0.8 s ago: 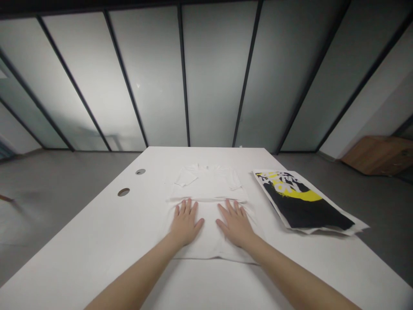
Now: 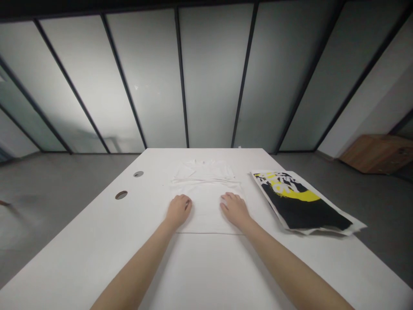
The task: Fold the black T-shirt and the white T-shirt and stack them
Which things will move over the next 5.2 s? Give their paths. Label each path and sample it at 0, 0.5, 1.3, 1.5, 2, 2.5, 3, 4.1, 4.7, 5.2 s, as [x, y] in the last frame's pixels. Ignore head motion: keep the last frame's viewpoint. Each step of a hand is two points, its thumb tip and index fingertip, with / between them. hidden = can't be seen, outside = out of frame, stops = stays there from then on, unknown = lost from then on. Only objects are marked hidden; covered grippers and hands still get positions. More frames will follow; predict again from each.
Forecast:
white T-shirt: [207, 194] [208, 199] [208, 205] [208, 207] [209, 207] [208, 212] [207, 214] [209, 221] [205, 219] [203, 218]
left hand: [190, 202]/[191, 205] [172, 207]/[175, 206] [193, 221]/[190, 220] [189, 219]/[186, 207] [197, 227]/[192, 209] [182, 232]/[179, 217] [201, 248]/[199, 239] [240, 258]/[235, 261] [248, 195]/[241, 189] [240, 190]/[241, 188]
right hand: [223, 204]/[222, 199] [242, 204]/[237, 201] [228, 229]/[224, 220] [232, 225]/[233, 211] [234, 246]/[226, 215] [241, 240]/[241, 238] [247, 257]/[241, 249] [252, 233]/[249, 226] [250, 237]/[255, 241] [264, 266]/[250, 249]

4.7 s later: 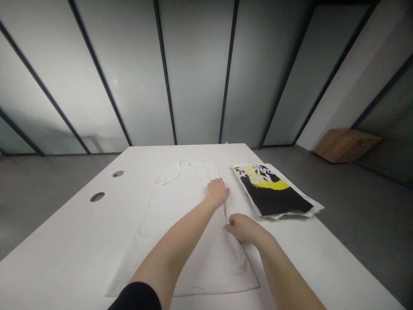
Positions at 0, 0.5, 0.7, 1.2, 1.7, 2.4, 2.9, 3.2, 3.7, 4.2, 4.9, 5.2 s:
white T-shirt: [185, 214] [183, 213] [180, 213] [180, 215] [180, 215] [177, 213] [173, 205] stops
left hand: [228, 188]/[222, 182] [221, 183]/[223, 181] [216, 177]/[216, 176] [193, 180]/[194, 178] unknown
right hand: [228, 227]/[232, 230] [236, 252]/[226, 238] [228, 250]/[216, 230] [203, 274]/[189, 256] [191, 300]/[179, 288] [192, 251]/[189, 240] [191, 285]/[179, 253] [197, 280]/[184, 279] [191, 246]/[192, 222] [209, 231]/[207, 216] [179, 285]/[173, 254] [182, 277]/[171, 281]

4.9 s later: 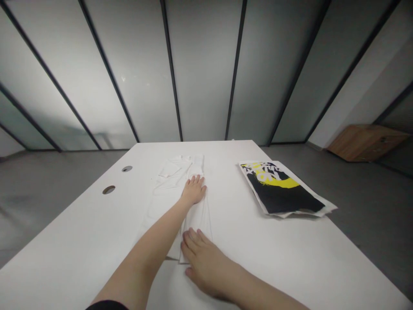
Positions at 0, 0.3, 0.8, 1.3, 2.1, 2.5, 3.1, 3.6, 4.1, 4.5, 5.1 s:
white T-shirt: [179, 201] [179, 200] [179, 204] [176, 212] [171, 222] [172, 223] [171, 230] [177, 227] stops
left hand: [205, 187]/[203, 178] [204, 186]/[203, 179] [203, 186]/[204, 182] [200, 206]/[198, 193] [202, 207]/[197, 192] [208, 201]/[200, 190] [195, 207]/[194, 196] [209, 215]/[202, 204] [215, 224]/[208, 206] [215, 223]/[206, 205] [197, 245]/[194, 221]
right hand: [184, 273]/[179, 245] [187, 266]/[177, 269] [196, 252]/[190, 246] [202, 222]/[206, 232] [209, 212]/[202, 206] [218, 204]/[213, 200] [202, 214]/[201, 201] [204, 186]/[209, 176] [206, 179]/[209, 172] [209, 183]/[207, 179] [197, 206]/[200, 193]

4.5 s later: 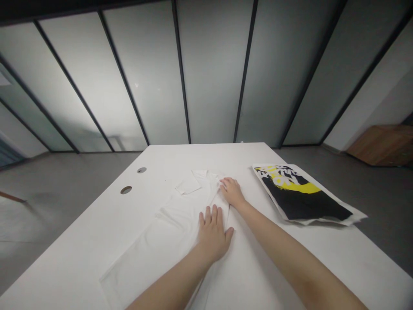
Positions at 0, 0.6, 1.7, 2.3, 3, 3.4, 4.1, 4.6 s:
white T-shirt: [191, 229] [191, 230] [204, 208] [218, 220] [212, 208] [206, 202] [215, 212] [220, 211]
left hand: [231, 227]/[220, 209] [214, 249]/[209, 225] [196, 227]/[192, 215] [211, 247]/[212, 231] [216, 240]/[210, 217] [212, 237]/[205, 214] [198, 221]/[199, 212] [177, 205]/[180, 207]
right hand: [222, 186]/[220, 182] [211, 209]/[214, 196] [209, 195]/[214, 186] [223, 212]/[223, 197] [206, 188]/[211, 178] [203, 182]/[205, 174] [213, 201]/[213, 194] [196, 279]/[191, 264]

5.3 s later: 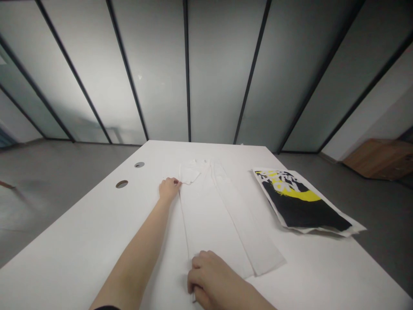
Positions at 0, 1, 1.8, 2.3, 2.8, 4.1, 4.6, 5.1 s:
white T-shirt: [217, 214] [207, 217] [199, 216] [192, 216] [195, 215] [197, 210] stops
left hand: [180, 182]/[177, 184] [169, 180]/[169, 182] [158, 182]/[159, 183] unknown
right hand: [196, 292]/[191, 297] outside/[185, 301] [209, 301]/[189, 292] [218, 287]/[204, 288] [233, 256]/[223, 258] [201, 265]/[191, 240] [214, 307]/[192, 271] [183, 219]/[181, 206]

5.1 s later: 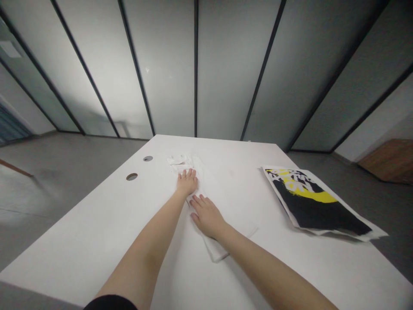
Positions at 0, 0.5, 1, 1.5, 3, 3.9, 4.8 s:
white T-shirt: [206, 201] [207, 200] [206, 199] [207, 199] [205, 199] [204, 231] [204, 233]
left hand: [195, 177]/[195, 170] [197, 178]/[191, 169] [197, 177]/[194, 168] [197, 177]/[195, 168] [211, 180]/[206, 170] [213, 241]/[222, 216] [214, 223]/[218, 208]
right hand: [192, 212]/[190, 200] [202, 255]/[197, 227] [213, 239]/[212, 217] [197, 279]/[181, 267] [209, 260]/[198, 257] [225, 217]/[219, 208] [231, 215]/[228, 207]

